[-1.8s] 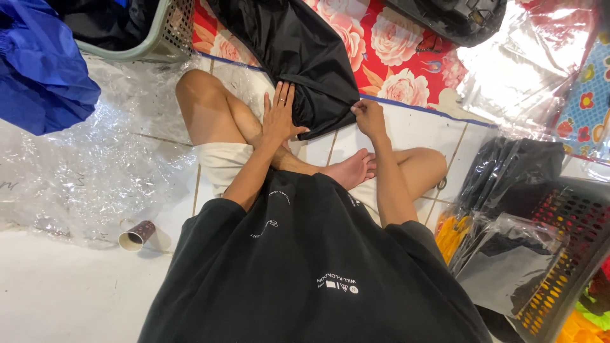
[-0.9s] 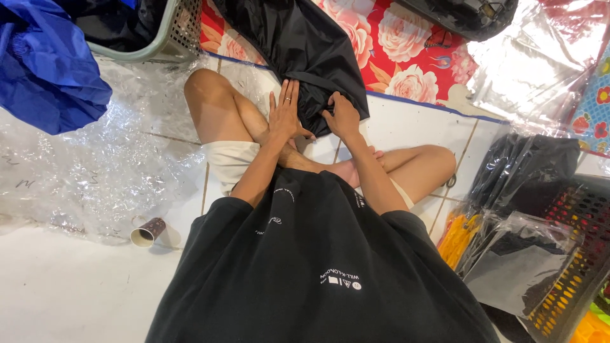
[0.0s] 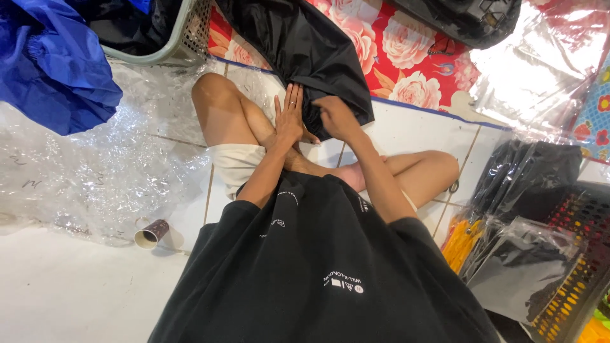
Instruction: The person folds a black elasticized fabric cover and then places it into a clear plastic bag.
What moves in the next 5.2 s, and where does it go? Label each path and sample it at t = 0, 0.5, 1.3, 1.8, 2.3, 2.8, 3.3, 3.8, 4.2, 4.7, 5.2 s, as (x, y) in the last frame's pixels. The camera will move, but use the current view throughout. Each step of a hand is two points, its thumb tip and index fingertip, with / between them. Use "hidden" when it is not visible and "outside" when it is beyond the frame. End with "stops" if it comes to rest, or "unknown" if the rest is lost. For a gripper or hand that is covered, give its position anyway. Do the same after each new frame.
black elasticized fabric cover: (315, 55) (307, 52) (306, 55) (307, 57) (314, 64) (310, 64) (338, 76) (356, 72) (355, 71) (347, 61) (351, 61)
left hand: (318, 140)/(300, 88) (316, 141)/(300, 88) (311, 129)/(294, 80) (312, 132)/(295, 80) (313, 132)/(297, 81) (313, 132)/(296, 84) (347, 131)/(335, 103) (273, 82)/(253, 67) (270, 71)/(262, 72) (265, 65)/(262, 74) (270, 67)/(261, 68)
right hand: (327, 111)/(317, 101) (313, 116)/(316, 82) (314, 116)/(306, 85) (332, 101)/(326, 92) (360, 116)/(352, 111) (358, 147)/(356, 144) (386, 122)/(391, 122) (350, 115)/(360, 90) (349, 117)/(357, 100) (361, 45)/(373, 29) (317, 81)/(308, 76)

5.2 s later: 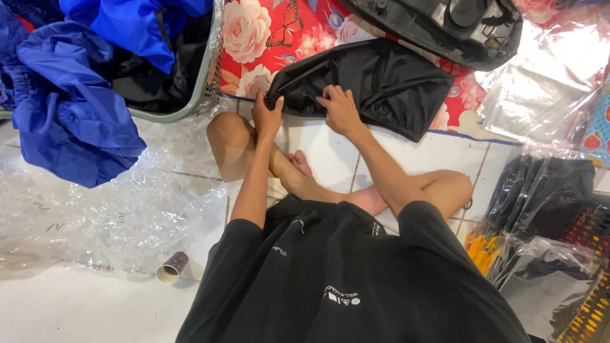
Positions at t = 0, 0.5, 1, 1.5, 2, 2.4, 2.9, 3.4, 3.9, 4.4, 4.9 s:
black elasticized fabric cover: (362, 84) (362, 84) (366, 88) (396, 88) (412, 84) (412, 95) (418, 99) (409, 102) (359, 107) (354, 106) (360, 107)
left hand: (280, 94)/(271, 95) (283, 96)/(272, 96) (283, 94)/(276, 99) (356, 117)/(346, 104) (388, 123)/(393, 100) (368, 134)/(349, 110) (366, 119)/(367, 112) (367, 115)/(365, 102) (324, 107)/(314, 96) (309, 122)/(315, 104) (325, 116)/(322, 111)
right hand: (328, 105)/(319, 101) (339, 116)/(327, 106) (353, 73)/(376, 52) (352, 75)/(364, 57) (395, 104)/(402, 90) (433, 107)/(437, 86) (436, 126)/(450, 109) (411, 145)/(417, 142) (360, 155)/(362, 150) (369, 140)/(385, 131) (385, 140)/(388, 141)

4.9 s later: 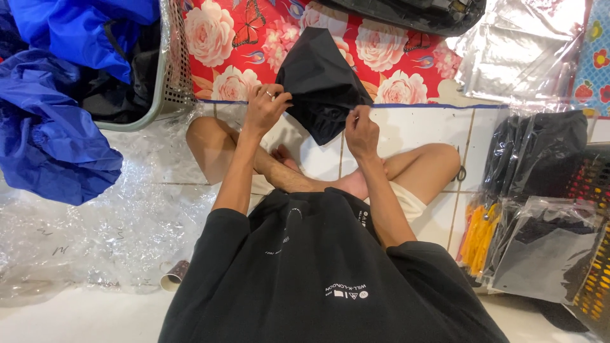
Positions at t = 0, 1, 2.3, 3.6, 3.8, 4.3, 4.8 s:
black elasticized fabric cover: (322, 84) (316, 80) (319, 83) (323, 83) (324, 84) (327, 101) (326, 108)
left hand: (292, 100)/(288, 95) (308, 116)/(309, 121) (280, 92)/(278, 88) (313, 129)/(284, 83) (311, 131)/(289, 83) (301, 136)/(294, 86) (288, 132)/(298, 85)
right hand: (352, 111)/(355, 112) (337, 118)/(332, 111) (321, 140)/(318, 131) (319, 157)/(319, 133) (328, 152)/(321, 136) (355, 135)/(358, 133) (362, 80)/(359, 87)

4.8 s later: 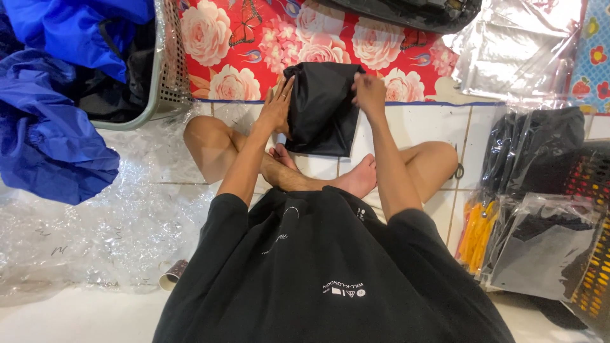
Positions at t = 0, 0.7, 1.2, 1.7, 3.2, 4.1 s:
black elasticized fabric cover: (322, 107) (322, 114) (325, 114) (326, 117) (323, 121) (334, 107)
left hand: (284, 131)/(293, 84) (288, 140)/(295, 85) (290, 142)/(299, 85) (295, 142)/(301, 88) (289, 142)/(306, 89) (287, 126)/(288, 127)
right hand: (358, 78)/(355, 85) (359, 72)/(370, 66) (309, 129)/(310, 78) (307, 130)/(312, 76) (321, 138)/(354, 95) (297, 118)/(286, 101)

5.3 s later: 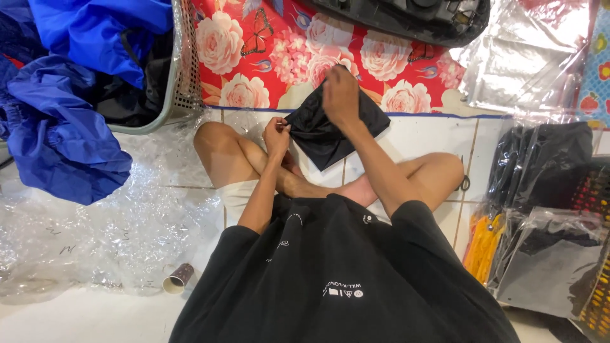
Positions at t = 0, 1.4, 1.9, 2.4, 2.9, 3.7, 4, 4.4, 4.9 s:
black elasticized fabric cover: (335, 118) (345, 124) (342, 123) (345, 124) (350, 123) (346, 125) (346, 124) (343, 125) (344, 116)
left hand: (289, 126)/(286, 122) (305, 152)/(320, 105) (303, 143)/(328, 103) (308, 155)/(324, 103) (317, 125)/(329, 101) (310, 157)/(327, 103) (323, 142)/(327, 103) (323, 91)/(319, 89) (314, 81)/(310, 80)
right hand: (323, 85)/(323, 72) (333, 133)/(362, 95) (355, 122)/(361, 132) (364, 136)/(366, 135) (326, 116)/(331, 95) (353, 106)/(368, 89) (353, 106)/(366, 89) (375, 95)/(380, 83) (386, 70)/(385, 72)

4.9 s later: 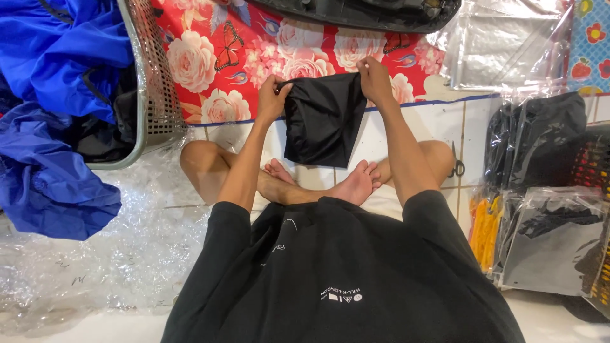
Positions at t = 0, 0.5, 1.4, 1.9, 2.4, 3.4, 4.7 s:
left hand: (289, 87)/(285, 86) (306, 148)/(303, 106) (280, 161)/(299, 140) (291, 139)/(308, 133) (295, 140)/(299, 125) (291, 110)/(290, 128) (307, 123)/(304, 96)
right hand: (360, 66)/(361, 68) (316, 142)/(312, 104) (338, 151)/(317, 134) (347, 136)/(326, 127) (351, 141)/(337, 118) (354, 99)/(357, 116) (328, 109)/(333, 87)

